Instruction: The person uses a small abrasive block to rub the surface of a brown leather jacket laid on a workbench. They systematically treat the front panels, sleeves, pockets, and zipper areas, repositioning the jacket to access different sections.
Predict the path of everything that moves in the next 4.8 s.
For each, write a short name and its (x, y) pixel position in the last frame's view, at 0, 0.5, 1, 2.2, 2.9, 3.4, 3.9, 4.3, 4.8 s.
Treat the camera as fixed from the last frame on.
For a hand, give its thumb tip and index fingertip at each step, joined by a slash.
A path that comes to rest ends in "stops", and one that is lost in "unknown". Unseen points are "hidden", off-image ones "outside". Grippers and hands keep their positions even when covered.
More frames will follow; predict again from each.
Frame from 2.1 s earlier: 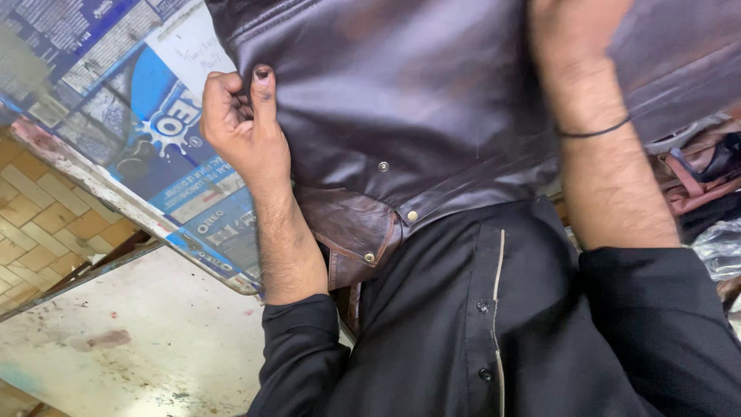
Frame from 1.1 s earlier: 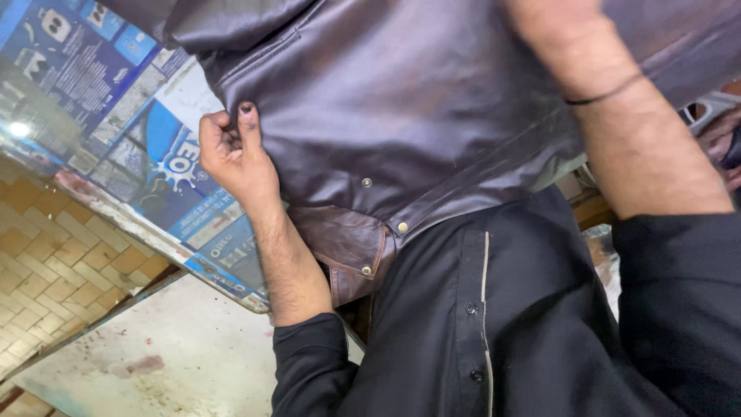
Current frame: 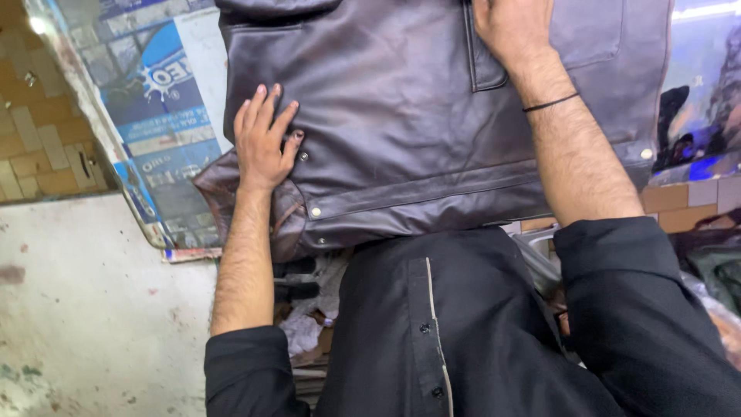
brown leather jacket: (411, 87) (407, 94) (411, 113) (420, 129) (434, 133) (430, 134) (426, 135) (427, 143) (422, 148)
small green and orange abrasive block: (497, 86) (506, 91) outside (603, 34) (592, 48) (535, 97) (597, 39) (567, 19) (576, 5)
left hand: (298, 133)/(293, 103) (331, 170)/(309, 153) (343, 179)/(324, 161) (355, 176)/(336, 163) (357, 177)/(339, 166) unknown

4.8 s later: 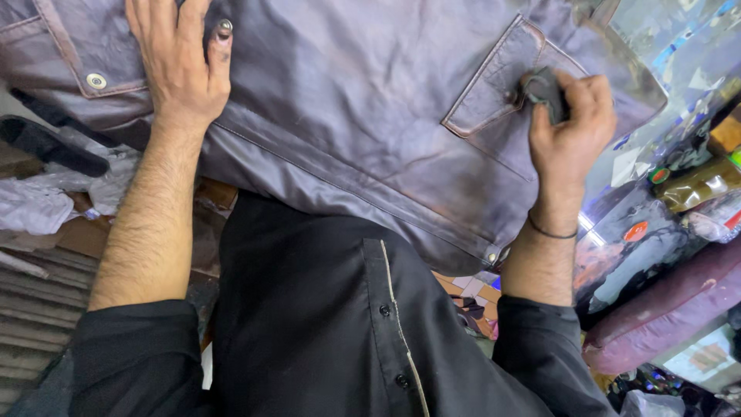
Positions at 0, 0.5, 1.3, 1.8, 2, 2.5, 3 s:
brown leather jacket: (353, 75) (361, 62) (454, 21) stops
small green and orange abrasive block: (542, 94) (568, 25) (621, 239) (665, 282) (679, 257) (643, 275) (607, 295)
left hand: (222, 34)/outside (223, 17)/outside outside outside (224, 3)/outside outside outside
right hand: (534, 109)/(541, 84) (568, 57)/(570, 28) (620, 239)/(651, 236) (657, 286)/(677, 287) (679, 261)/(700, 260) (652, 282)/(650, 273) (603, 299)/(619, 301)

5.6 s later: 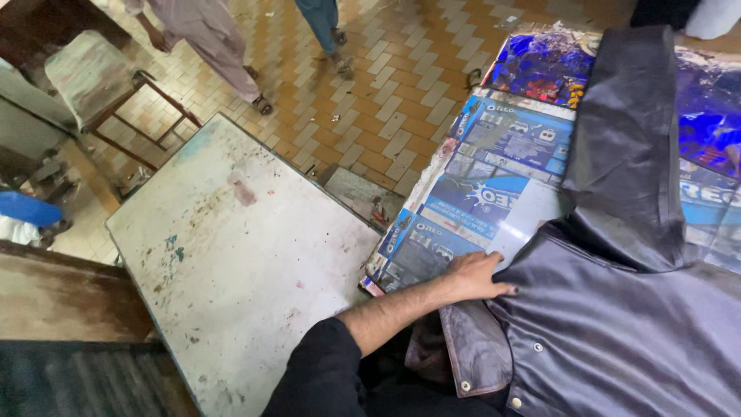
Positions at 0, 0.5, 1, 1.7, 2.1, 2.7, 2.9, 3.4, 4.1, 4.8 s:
brown leather jacket: (631, 319) (632, 296) (661, 343) (672, 391) (672, 391) (602, 400) (610, 399) (607, 395) (589, 409) (586, 380)
small green and orange abrasive block: hidden hidden hidden outside outside outside outside outside outside (471, 395)
left hand: (513, 291)/(495, 257) (588, 226)/(573, 204) (596, 310)/(611, 286) (574, 345)/(609, 313) (499, 329)/(514, 304) (481, 309)/(489, 283) (481, 306)/(487, 276) (477, 300)/(479, 266) (468, 308)/(474, 275) (440, 387)/(455, 376)

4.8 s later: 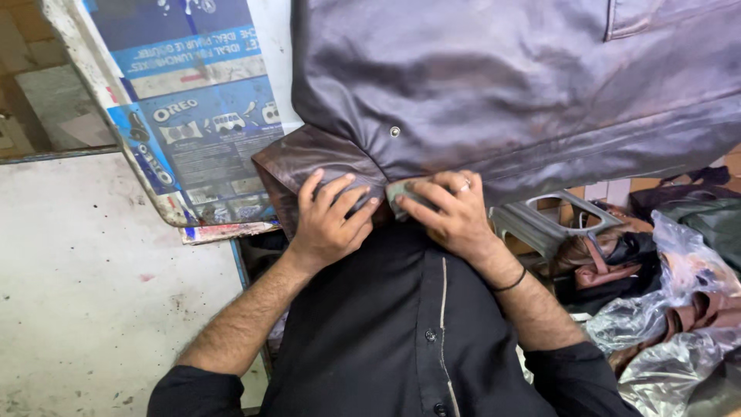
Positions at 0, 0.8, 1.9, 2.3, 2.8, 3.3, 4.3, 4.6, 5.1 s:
brown leather jacket: (492, 52) (476, 48) (483, 50) (483, 50) (472, 19) (480, 3) outside stops
small green and orange abrasive block: (402, 196) (544, 139) outside (603, 125) outside outside outside outside outside
left hand: (371, 216)/(375, 198) (361, 217)/(361, 212) (449, 243)/(448, 231) (318, 116)/(301, 98) outside outside outside outside outside
right hand: (435, 204)/(421, 196) (566, 148)/(553, 142) outside (597, 131)/(620, 106) outside outside outside outside outside

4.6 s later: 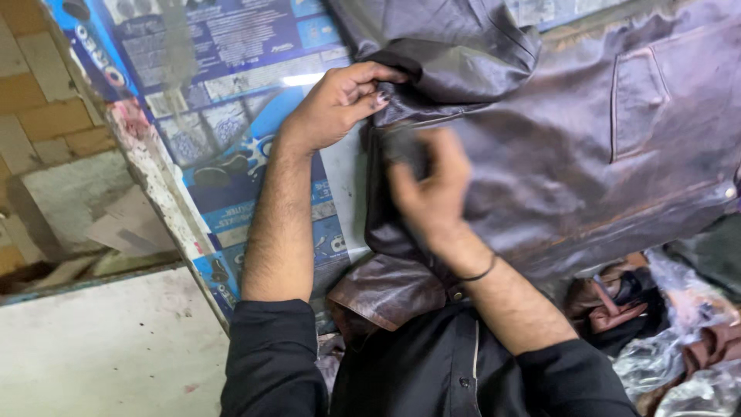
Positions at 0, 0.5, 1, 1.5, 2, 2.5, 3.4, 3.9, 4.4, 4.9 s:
brown leather jacket: (533, 151) (537, 152) (541, 157) (547, 167) (519, 149) (500, 153) (511, 121) (486, 111) (488, 111) (492, 115)
small green and orange abrasive block: (404, 151) (435, 136) (487, 130) (535, 125) (532, 168) (393, 150) (396, 213) (364, 168) (392, 203) (407, 118)
left hand: (385, 104)/(401, 80) (386, 95)/(403, 72) (389, 99)/(404, 76) (399, 119)/(406, 80) (364, 171)/(339, 146) (392, 264)/(367, 259) (382, 249)/(398, 229) (392, 255)/(401, 229) (386, 256)/(395, 230) (404, 253)/(406, 236)
right hand: (405, 160)/(417, 143) (446, 153)/(453, 130) (512, 151)/(513, 128) (522, 135)/(536, 118) (529, 169)/(547, 155) (399, 163)/(392, 151) (406, 212)/(385, 202) (369, 179)/(354, 169) (400, 188)/(377, 188) (416, 129)/(404, 120)

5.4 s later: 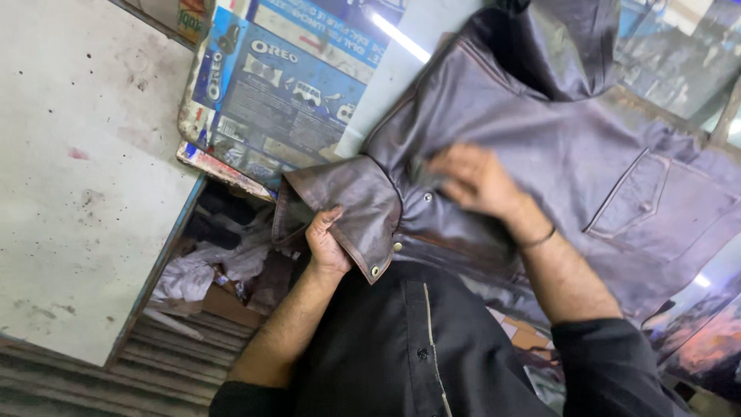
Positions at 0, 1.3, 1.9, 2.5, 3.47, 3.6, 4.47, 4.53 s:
brown leather jacket: (527, 168) (516, 163) (519, 153) (518, 147) (519, 173) (512, 184) (517, 181) (519, 178)
small green and orange abrasive block: (426, 174) (386, 179) (402, 207) (454, 177) (485, 203) (403, 225) (505, 261) (522, 279)
left hand: (338, 207)/(360, 187) (317, 193)/(354, 175) (307, 189)/(346, 170) (337, 189)/(360, 181) (342, 200)/(361, 188) (343, 190)/(366, 195) (294, 124)/(302, 138) (277, 95)/(282, 111)
right hand: (453, 168)/(445, 152) (411, 180)/(393, 162) (430, 209)/(405, 201) (463, 188)/(460, 170) (452, 208)/(471, 212) (427, 228)/(443, 220) (503, 267)/(520, 267) (521, 284)/(537, 285)

